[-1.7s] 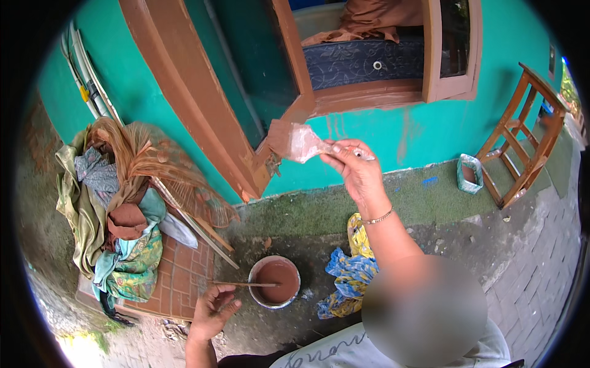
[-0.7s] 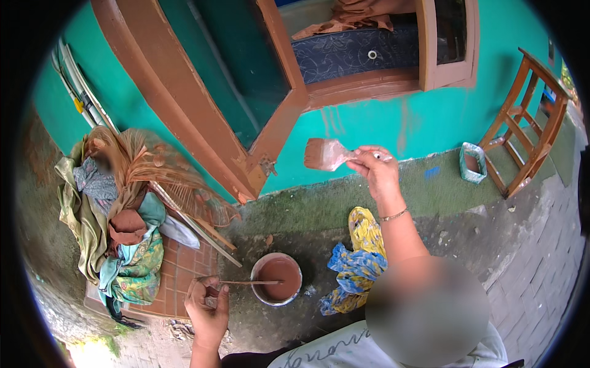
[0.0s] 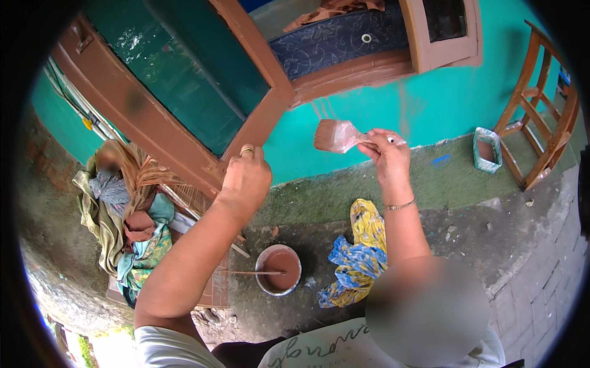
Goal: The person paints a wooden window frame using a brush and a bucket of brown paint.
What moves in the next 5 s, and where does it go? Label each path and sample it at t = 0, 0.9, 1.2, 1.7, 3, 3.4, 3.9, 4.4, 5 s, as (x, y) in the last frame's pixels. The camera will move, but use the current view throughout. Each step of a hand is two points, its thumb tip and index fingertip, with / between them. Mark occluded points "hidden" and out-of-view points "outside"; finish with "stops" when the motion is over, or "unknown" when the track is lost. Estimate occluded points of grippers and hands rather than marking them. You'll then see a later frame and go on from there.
wide paintbrush: (354, 138) (350, 139) (352, 140) (351, 142) (313, 138) (231, 138) (243, 201) (149, 141) (172, 158)
left hand: (255, 178)/(252, 171) (244, 168)/(243, 165) (255, 178)/(253, 174) (247, 173)/(245, 171) (259, 285)/(254, 275) (214, 254)/(211, 246) (212, 267)/(207, 257) (212, 265)/(205, 257) (211, 272)/(205, 262)
right hand: (372, 132)/(374, 130) (369, 133)/(371, 132) (371, 133)/(373, 132) (369, 134)/(370, 133) (348, 133)/(344, 131) (266, 145)/(262, 130) (255, 216)/(249, 209) (150, 136)/(152, 131) (186, 169)/(184, 162)

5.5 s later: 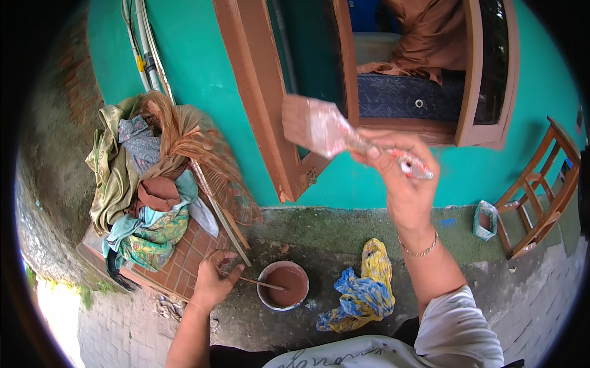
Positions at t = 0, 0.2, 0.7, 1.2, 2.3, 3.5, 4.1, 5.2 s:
wide paintbrush: (343, 138) (332, 88) (339, 155) (323, 167) (303, 225) (297, 225) (316, 231) (332, 207)
left hand: (241, 268)/(235, 257) (247, 267)/(242, 254) (249, 270)/(242, 258) (252, 271)/(246, 259) (249, 265)/(241, 250) (239, 261)/(231, 248) (248, 262)/(241, 247) (253, 263)/(247, 249)
right hand: (368, 151)/(370, 142) (348, 112)/(350, 104) (356, 168)/(359, 159) (333, 182)/(334, 176) (311, 253)/(307, 244) (312, 245)/(308, 239) (326, 244)/(325, 237) (336, 231)/(340, 224)

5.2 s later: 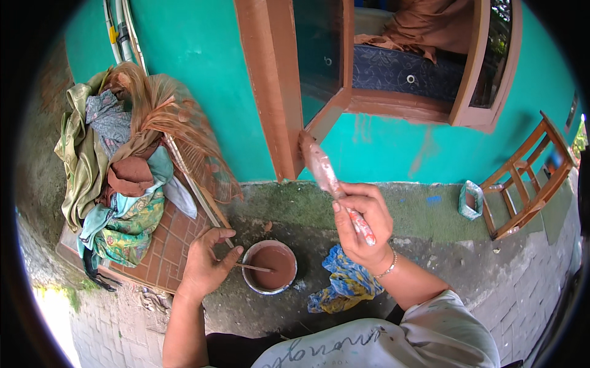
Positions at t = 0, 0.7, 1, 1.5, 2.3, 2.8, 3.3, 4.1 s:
wide paintbrush: (332, 184) (318, 196) (319, 192) (301, 217) (247, 86) (250, 153) hidden (289, 253)
left hand: (240, 251)/(232, 235) (242, 252)/(236, 236) (242, 252)/(234, 236) (243, 245)/(234, 231) (232, 247)/(224, 232) (232, 246)/(223, 231) (234, 246)/(226, 230) (256, 275)/(252, 273)
right hand: (337, 211)/(342, 204) (320, 215)/(322, 211) (320, 215)/(325, 208) (310, 239)/(308, 229) (269, 148)/(251, 123) (266, 175)/(261, 168) outside (286, 267)/(296, 257)

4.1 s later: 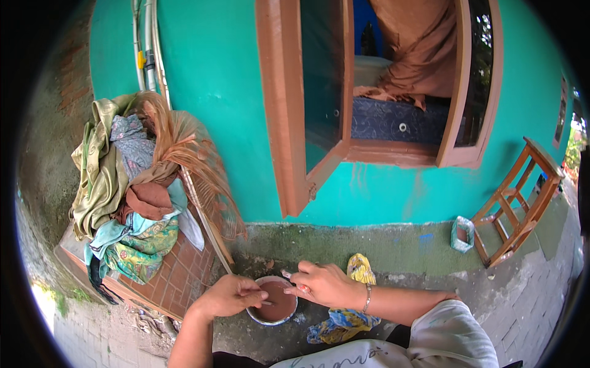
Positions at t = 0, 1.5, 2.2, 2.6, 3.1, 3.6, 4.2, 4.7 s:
wide paintbrush: (295, 281) (317, 301) (326, 276) (340, 192) (327, 221) (338, 241) (292, 289) (234, 278)
left hand: (265, 298)/(260, 298) (313, 307)/(314, 296) (331, 298)/(336, 281) (301, 303)/(303, 292) (289, 310)/(289, 299) (282, 307)/(281, 299) (284, 293)/(303, 305) (254, 283)/(255, 291)
right hand: (293, 292)/(301, 285) (334, 301)/(330, 292) (332, 276)/(334, 275) (353, 189)/(347, 192) (339, 210)/(334, 212) (338, 234)/(338, 236) (305, 313)/(294, 299) (327, 294)/(322, 284)

